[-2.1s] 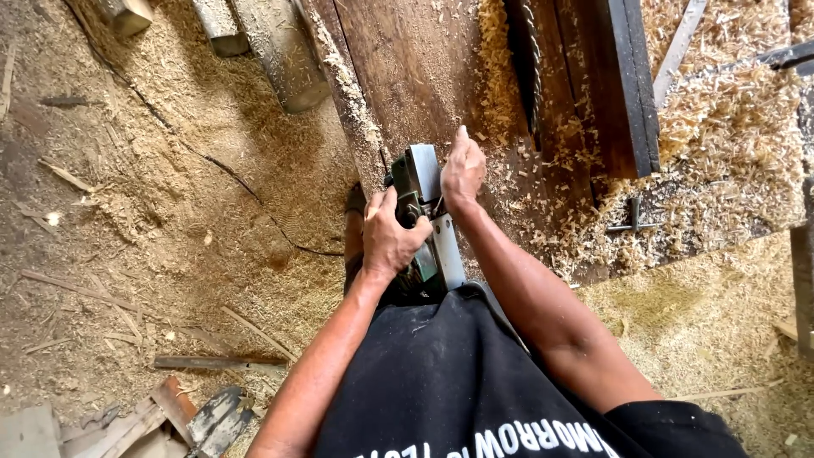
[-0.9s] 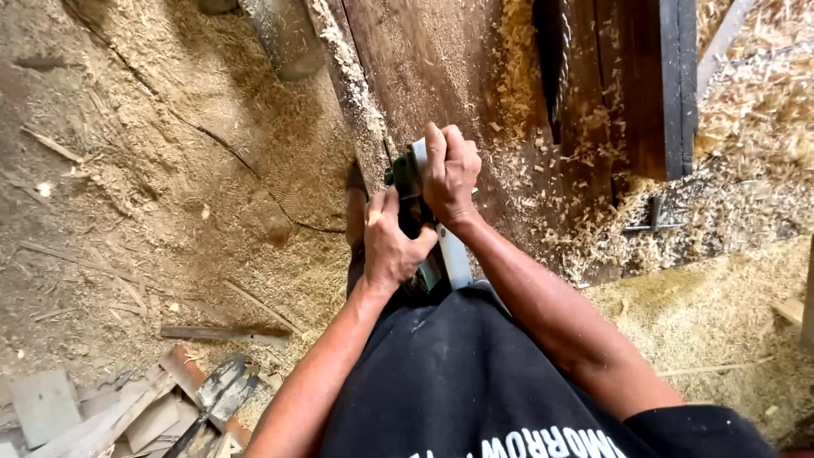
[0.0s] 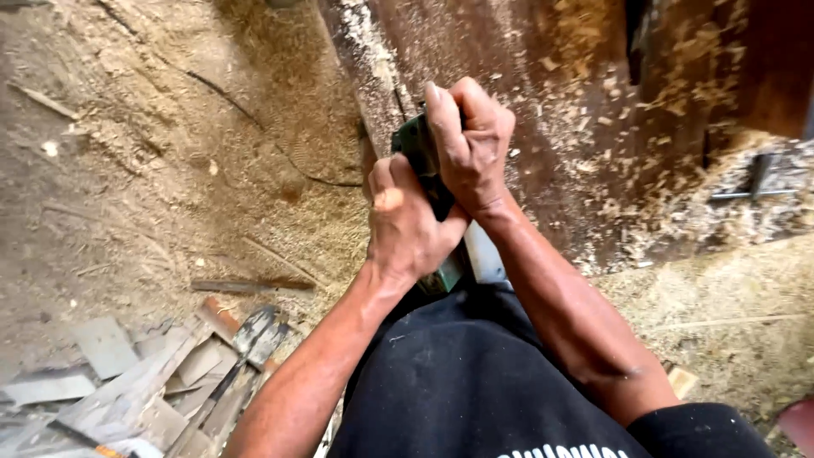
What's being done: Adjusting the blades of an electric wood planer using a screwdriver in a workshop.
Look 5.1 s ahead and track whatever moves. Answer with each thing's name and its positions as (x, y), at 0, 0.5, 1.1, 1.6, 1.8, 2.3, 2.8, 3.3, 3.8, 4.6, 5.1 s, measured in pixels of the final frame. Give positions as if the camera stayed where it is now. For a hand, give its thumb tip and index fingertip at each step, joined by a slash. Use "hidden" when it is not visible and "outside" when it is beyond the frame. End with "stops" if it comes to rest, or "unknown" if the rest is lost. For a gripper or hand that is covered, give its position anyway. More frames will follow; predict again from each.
green electric planer with silver sole: (448, 210) (477, 212) (455, 223) (440, 222) (439, 227) (447, 224) (435, 209) (438, 205) (439, 213) (428, 214) (434, 210)
left hand: (462, 204)/(411, 164) (473, 214)/(430, 163) (446, 237)/(416, 166) (430, 213)/(410, 172) (434, 215)/(407, 163) (437, 208)/(432, 184) (430, 206)/(408, 154) (435, 202)/(421, 158) (435, 210)/(418, 167) (419, 206)/(395, 175) (411, 196)/(399, 166)
right hand: (436, 88)/(448, 121) (389, 151)/(421, 157) (482, 278)/(494, 274) (506, 85)/(480, 105) (498, 79)/(478, 105) (382, 187)/(405, 193) (456, 178)/(458, 189) (447, 177)/(455, 173) (450, 186)/(455, 179) (441, 199)/(441, 183) (498, 200)/(488, 191)

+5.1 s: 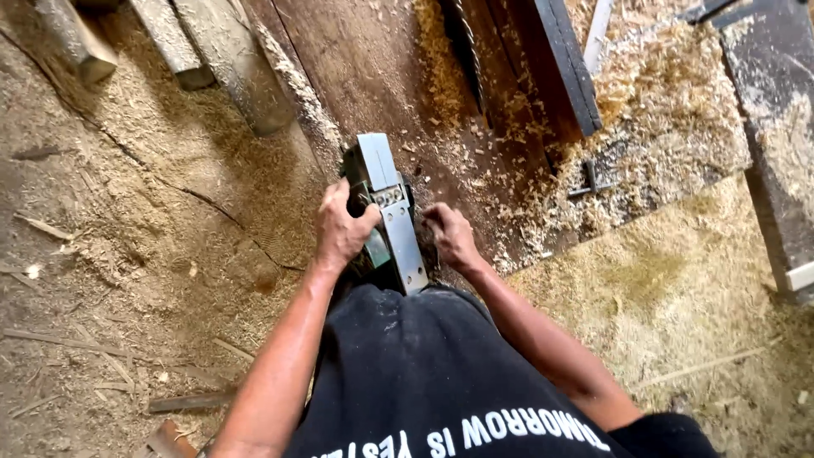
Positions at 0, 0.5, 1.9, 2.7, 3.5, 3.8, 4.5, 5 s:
small metal wrench: hidden (403, 178) hidden (398, 164) hidden hidden (458, 208) (458, 208)
right hand: (433, 211)/(425, 208) (412, 140)/(403, 138) (381, 222)/(379, 225) (387, 143)/(385, 138) (366, 214)/(357, 206) (449, 197)/(434, 189) (385, 190)/(395, 191) (387, 190)/(392, 188)

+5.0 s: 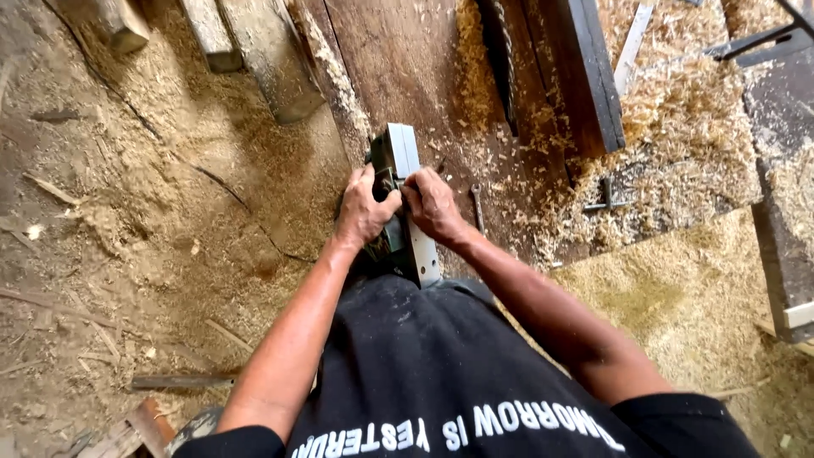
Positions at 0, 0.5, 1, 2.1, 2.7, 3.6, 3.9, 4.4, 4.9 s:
small metal wrench: (477, 211) (474, 222) (444, 181) hidden (431, 169) (395, 163) (414, 159) (400, 159) (414, 160)
left hand: (397, 194)/(382, 176) (400, 197)/(369, 166) (393, 200)/(382, 178) (400, 203)/(375, 179) (395, 201)/(363, 173) (399, 200)/(370, 173) stops
right hand: (408, 189)/(413, 187) (472, 212)/(478, 215) (447, 175)/(458, 148) (411, 160)/(408, 144) (446, 137)/(442, 135) (399, 148)/(396, 136) (405, 146)/(409, 132) (394, 144)/(397, 134) (387, 235)/(379, 234)

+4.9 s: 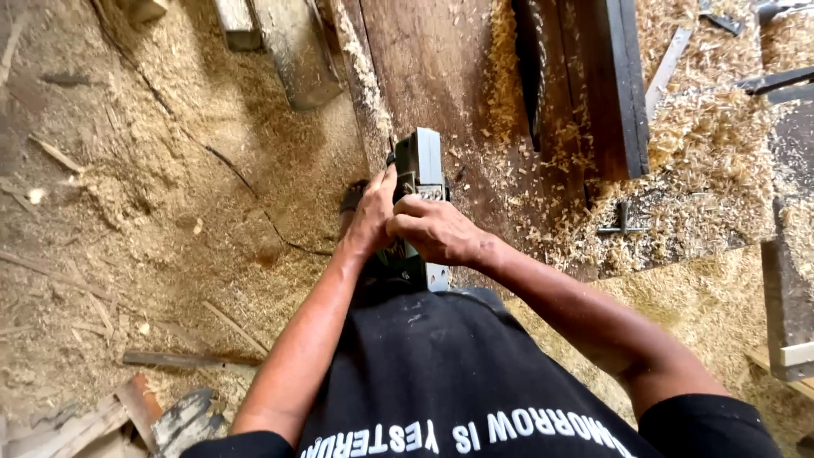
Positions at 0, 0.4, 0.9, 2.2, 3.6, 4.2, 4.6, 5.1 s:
small metal wrench: (442, 159) (453, 161) (437, 166) (454, 162) (438, 165) (432, 157) (432, 158) (413, 209)
left hand: (416, 199)/(392, 161) (416, 194)/(389, 163) (413, 195)/(386, 163) (407, 190)/(395, 193) (417, 189)/(400, 182) (416, 191)/(401, 186) (414, 188)/(403, 185) (416, 192)/(397, 177)
right hand: (405, 233)/(397, 231) (471, 129)/(466, 114) (442, 142)/(437, 141) (467, 133)/(468, 127) (434, 141)/(432, 134) (431, 140)/(435, 127) (426, 139)/(428, 127) (398, 250)/(386, 241)

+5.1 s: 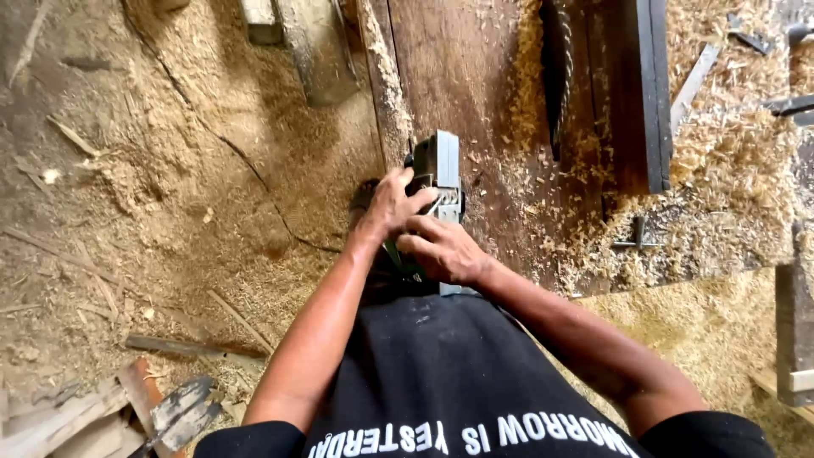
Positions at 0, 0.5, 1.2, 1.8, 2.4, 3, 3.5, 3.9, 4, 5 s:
small metal wrench: (430, 210) (461, 165) (455, 167) (454, 171) (449, 154) (452, 163) (455, 171) (453, 173) (454, 171) (504, 212)
left hand: (431, 193)/(412, 177) (431, 188)/(408, 174) (432, 189)/(410, 174) (434, 192)/(408, 172) (431, 191)/(418, 183) (434, 190)/(414, 177) (429, 193)/(413, 182) (431, 191)/(415, 183) (431, 191)/(415, 184) (420, 191)/(400, 192)
right hand: (413, 251)/(402, 241) (473, 136)/(467, 129) (465, 132)/(468, 116) (466, 142)/(462, 139) (445, 143)/(444, 135) (448, 209)/(436, 204) (456, 147)/(457, 144) (450, 155)/(455, 148) (451, 154)/(456, 148) (506, 237)/(497, 222)

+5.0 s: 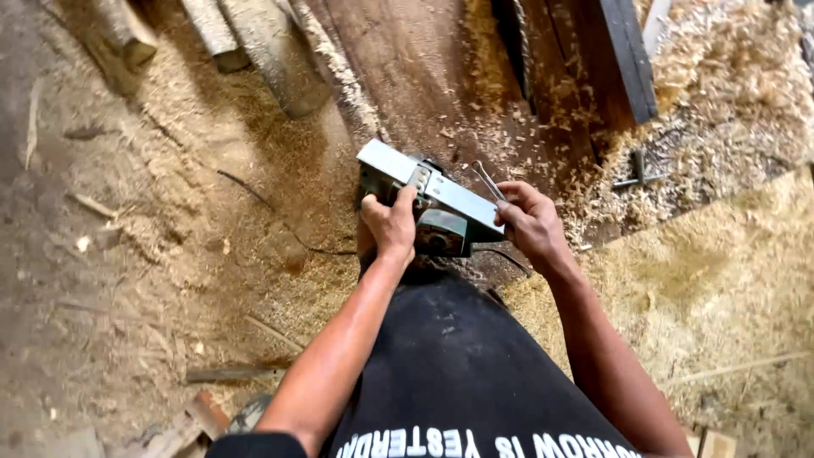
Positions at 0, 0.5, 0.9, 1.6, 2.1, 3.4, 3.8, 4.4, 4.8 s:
green electric planer with silver sole: (430, 204) (438, 215) (431, 213) (429, 211) (432, 214) (432, 229) (430, 231) (423, 227) (425, 224)
small metal wrench: (492, 187) hidden hidden hidden (419, 213) (449, 239) (466, 200) (434, 190) (438, 195)
left hand: (407, 187)/(392, 193) (413, 207)/(379, 200) (408, 212)/(382, 209) (407, 210)/(382, 205) (410, 210)/(385, 207) (424, 213)/(400, 172) (419, 224)/(381, 173) (417, 219)/(386, 188) (416, 219)/(388, 189)
right hand: (500, 211)/(490, 198) (442, 221)/(443, 213) (426, 226)/(425, 218) (417, 217)/(417, 211) (425, 227)/(424, 220) (470, 243)/(462, 239) (490, 186)/(492, 181) (434, 176)/(446, 150) (440, 186)/(444, 169)

